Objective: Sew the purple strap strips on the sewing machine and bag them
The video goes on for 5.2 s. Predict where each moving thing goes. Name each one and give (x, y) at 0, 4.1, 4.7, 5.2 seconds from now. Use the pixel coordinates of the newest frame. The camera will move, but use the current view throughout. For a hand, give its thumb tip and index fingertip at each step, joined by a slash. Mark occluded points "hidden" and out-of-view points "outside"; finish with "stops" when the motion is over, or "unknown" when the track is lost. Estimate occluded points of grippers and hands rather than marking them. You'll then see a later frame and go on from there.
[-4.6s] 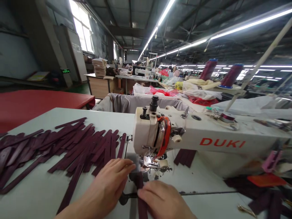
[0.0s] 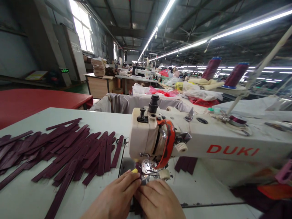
left hand: (127, 200)/(142, 185) (129, 197)/(146, 183) (131, 195)/(148, 186) (127, 199)/(145, 187)

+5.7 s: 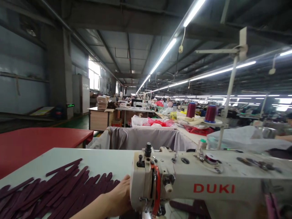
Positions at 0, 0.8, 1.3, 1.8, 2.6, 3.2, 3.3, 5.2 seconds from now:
short purple strap strip: (184, 207) (184, 207) (184, 207) (184, 207) (184, 207) (181, 209) (181, 207) outside

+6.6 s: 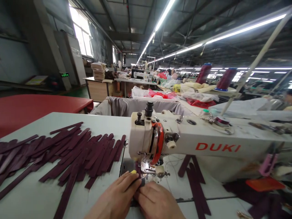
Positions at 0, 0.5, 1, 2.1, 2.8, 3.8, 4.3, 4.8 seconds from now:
long purple strap strip: (195, 192) (195, 192) (195, 192) (197, 185) (139, 193) (139, 169) (124, 137) hidden
long purple strap strip: (201, 190) (201, 190) (201, 190) (192, 173) (202, 185) stops
left hand: (125, 196)/(145, 183) (125, 195)/(145, 183) (125, 197)/(143, 182) (123, 155)/(132, 156) (124, 194)/(144, 181) (125, 194)/(143, 181) (131, 156)/(133, 161) unknown
right hand: (139, 198)/(134, 198) (140, 193)/(135, 196) (142, 193)/(135, 190) (206, 191)/(196, 185) (146, 196)/(136, 194) (153, 192)/(142, 192) (152, 197)/(140, 195) (142, 202)/(132, 200)

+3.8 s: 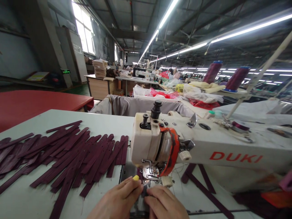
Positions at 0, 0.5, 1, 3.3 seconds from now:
long purple strap strip: (141, 175) (126, 139) hidden hidden
long purple strap strip: (210, 195) (210, 195) (210, 195) (141, 218)
left hand: (125, 203)/(145, 188) (133, 160)/(134, 166) unknown
right hand: (157, 202)/(145, 202) (156, 209)/(142, 206) (145, 216)/(133, 213) outside

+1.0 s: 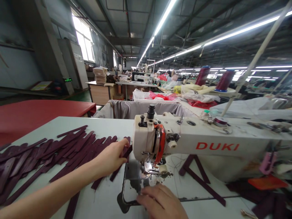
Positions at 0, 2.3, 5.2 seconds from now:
long purple strap strip: (205, 186) (144, 202) (142, 194)
right hand: (147, 201)/(137, 199) (156, 208)/(146, 205) (143, 218)/outside

